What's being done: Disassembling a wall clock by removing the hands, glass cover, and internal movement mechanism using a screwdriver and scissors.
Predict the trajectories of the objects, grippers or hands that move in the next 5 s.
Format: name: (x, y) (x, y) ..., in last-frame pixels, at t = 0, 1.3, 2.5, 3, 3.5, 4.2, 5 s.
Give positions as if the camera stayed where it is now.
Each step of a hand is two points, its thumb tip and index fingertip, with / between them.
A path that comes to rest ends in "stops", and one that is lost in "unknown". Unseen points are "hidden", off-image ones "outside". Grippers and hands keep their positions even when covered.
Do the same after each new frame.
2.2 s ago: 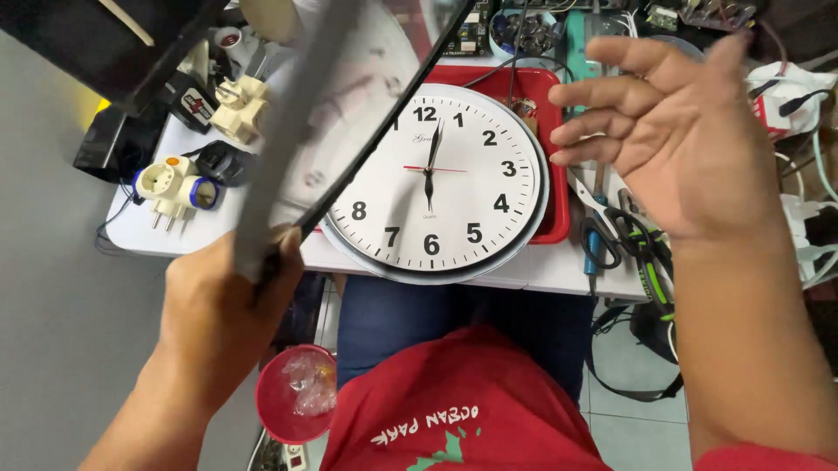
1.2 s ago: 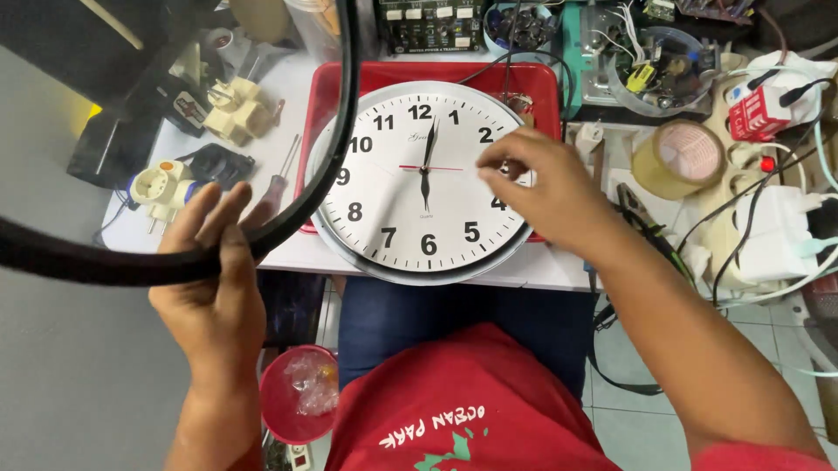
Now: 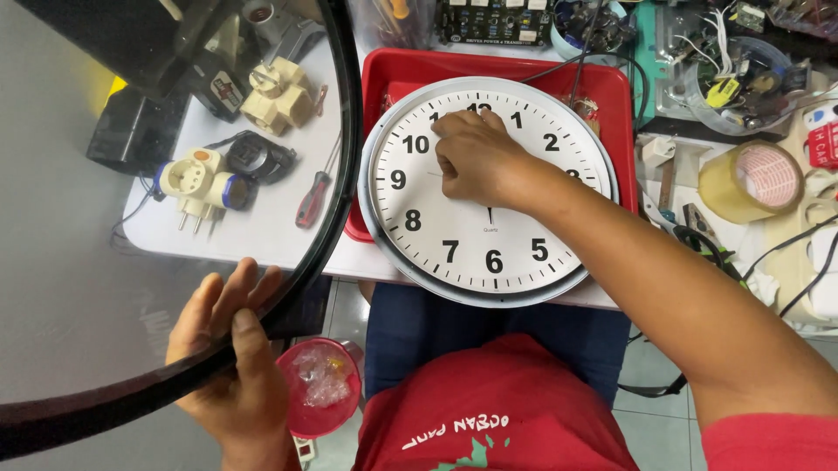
black-rimmed glass clock cover: (138, 177) (125, 178) (131, 170) (140, 179) (188, 160) (266, 104) (815, 136)
left hand: (240, 315)/(212, 281) (244, 315)/(217, 282) (252, 312)/(226, 277) (238, 320)/(208, 287) (254, 313)/(229, 276) (334, 294)/(312, 250) (685, 263)/(692, 226)
right hand: (455, 180)/(457, 184) (456, 173)/(429, 156) (458, 166)/(443, 160) (565, 86)/(560, 83) (619, 66)/(613, 60) (640, 148)/(632, 93) (789, 289)/(828, 217)

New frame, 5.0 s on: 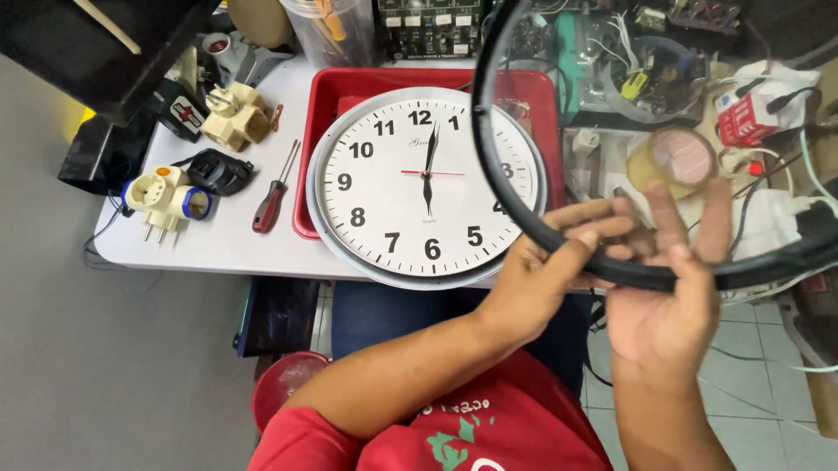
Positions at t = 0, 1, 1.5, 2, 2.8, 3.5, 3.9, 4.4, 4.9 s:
black-rimmed glass clock cover: (681, 111) (720, 113) (743, 112) (554, 83) (420, 94) (416, 124) (416, 155) (417, 178) (423, 181)
left hand: (591, 234)/(603, 203) (636, 256)/(657, 268) (557, 381)/(568, 336) (387, 323)/(407, 282) (304, 305)/(331, 269) (299, 304)/(325, 269) (291, 304)/(317, 270) (286, 287)/(310, 264) (304, 277)/(317, 258)
right hand: (676, 248)/(713, 184) (734, 247)/(746, 207) (737, 246)/(746, 201) (622, 198)/(645, 189) (503, 145)/(491, 105) (502, 172)/(469, 129) (483, 196)/(457, 191) (456, 228)/(445, 237) (470, 236)/(452, 240)

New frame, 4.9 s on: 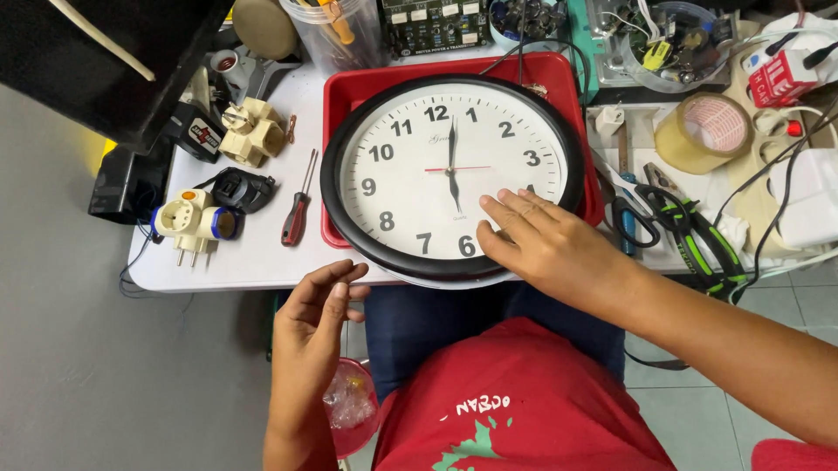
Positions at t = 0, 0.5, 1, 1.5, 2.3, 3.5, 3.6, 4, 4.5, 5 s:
black-rimmed glass clock cover: (452, 175) (452, 175) (452, 177) (456, 170) (458, 167) (448, 116) (451, 139) (452, 173) stops
left hand: (343, 285)/(352, 264) (371, 272)/(365, 258) (384, 264)/(402, 269) (383, 265)/(402, 272) (352, 213)/(366, 205) (296, 135)/(331, 136) (302, 155)/(337, 151) (350, 221)/(358, 236) (358, 220)/(361, 244) (359, 229)/(358, 258)
right hand: (505, 226)/(487, 232) (508, 255)/(479, 226) (512, 261)/(478, 232) (507, 231)/(480, 215) (520, 231)/(497, 205) (553, 144)/(507, 116) (545, 181)/(506, 151) (516, 261)/(498, 226) (499, 294)/(483, 242) (501, 280)/(483, 244)

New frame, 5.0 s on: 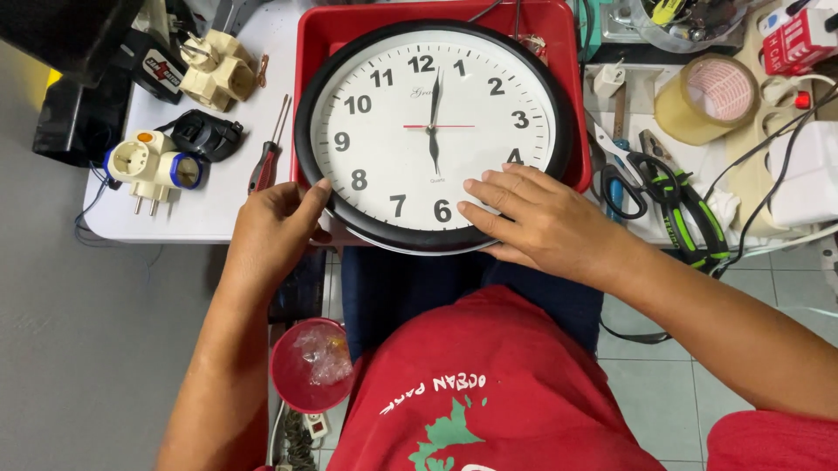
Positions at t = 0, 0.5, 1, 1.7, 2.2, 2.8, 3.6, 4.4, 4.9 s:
black-rimmed glass clock cover: (435, 135) (434, 131) (435, 132) (440, 131) (501, 48) (535, 59) (446, 135) (443, 127) hidden
wall clock body with white dial and black back: (433, 139) (433, 139) (436, 134) (438, 132) (479, 44) (530, 56) (447, 132) stops
left hand: (330, 184)/(328, 216) (340, 192)/(347, 219) (331, 190)/(349, 219) (349, 198)/(354, 216) (347, 195)/(370, 215) (387, 107)/(377, 102) (352, 98)/(330, 110) (294, 120)/(268, 102) (320, 196)/(307, 174)
right hand: (478, 247)/(461, 208) (482, 242)/(458, 213) (470, 244)/(445, 197) (449, 216)/(422, 192) (531, 151)/(546, 102) (622, 114)/(622, 97) (473, 209)/(445, 224) (463, 242)/(449, 203) (433, 154)/(440, 93)

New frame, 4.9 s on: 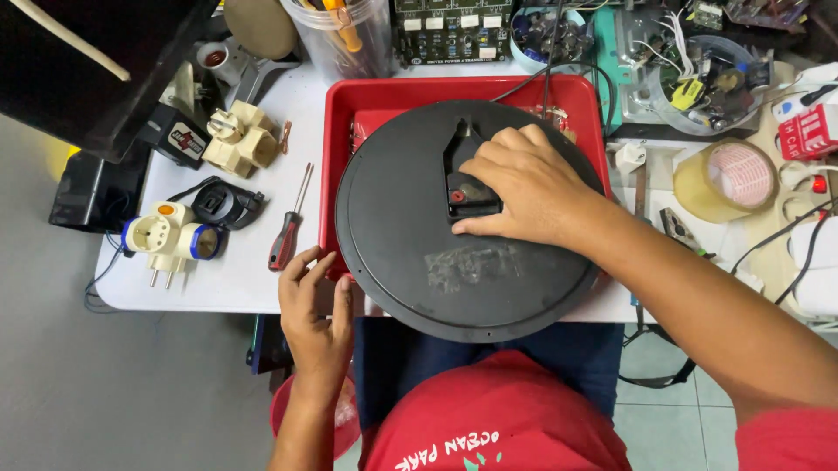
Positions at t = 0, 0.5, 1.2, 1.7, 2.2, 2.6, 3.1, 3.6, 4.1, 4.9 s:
wall clock body with white dial and black back: (471, 220) (469, 219) (547, 106) (571, 95) (492, 170) (477, 169) (461, 206) (467, 212) stops
left hand: (344, 276)/(333, 254) (341, 281)/(331, 258) (367, 266)/(359, 242) (477, 259)/(441, 197) (345, 256)/(337, 228) (324, 291)/(321, 264) (348, 306)/(347, 282) (359, 307)/(345, 276) (361, 306)/(347, 276) (369, 308)/(340, 274)
right hand: (459, 233)/(466, 173) (458, 225)/(468, 168) (552, 82)/(548, 56) (573, 69)/(565, 42) (493, 167)/(498, 98) (465, 172)/(479, 108) (454, 214)/(455, 154) (449, 223)/(455, 164) (449, 226)/(455, 166) (455, 226)/(455, 164)

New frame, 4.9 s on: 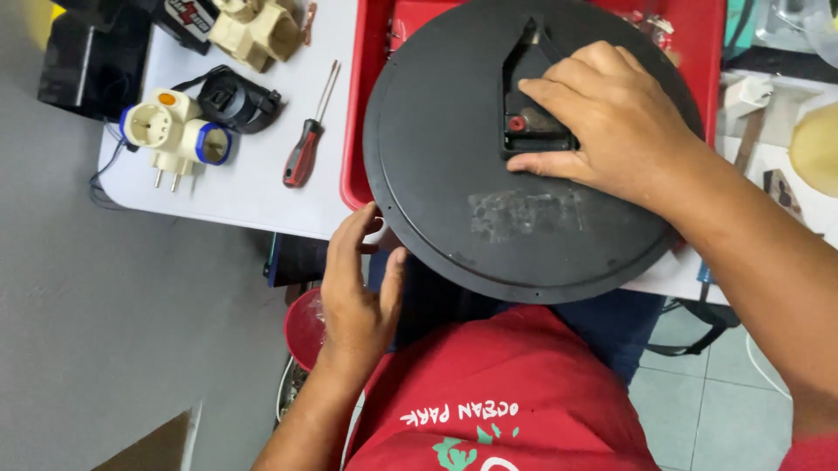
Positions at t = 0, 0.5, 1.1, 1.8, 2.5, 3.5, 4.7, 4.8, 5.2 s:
wall clock body with white dial and black back: (533, 148) (527, 144) (522, 141) (536, 119) (518, 139) (517, 139) (525, 154) stops
left hand: (398, 251)/(368, 208) (407, 246)/(419, 273) (418, 240)/(443, 258) (428, 265)/(438, 266) (420, 258)/(443, 250) (424, 260)/(423, 274) (432, 257)/(452, 261) stops
right hand: (510, 165)/(524, 86) (519, 174)/(534, 94) (514, 178)/(531, 100) (535, 162)/(557, 75) (518, 180)/(531, 99) (514, 178)/(530, 101) (415, 30)/(405, 32) (413, 32)/(404, 36) (411, 32)/(418, 42)

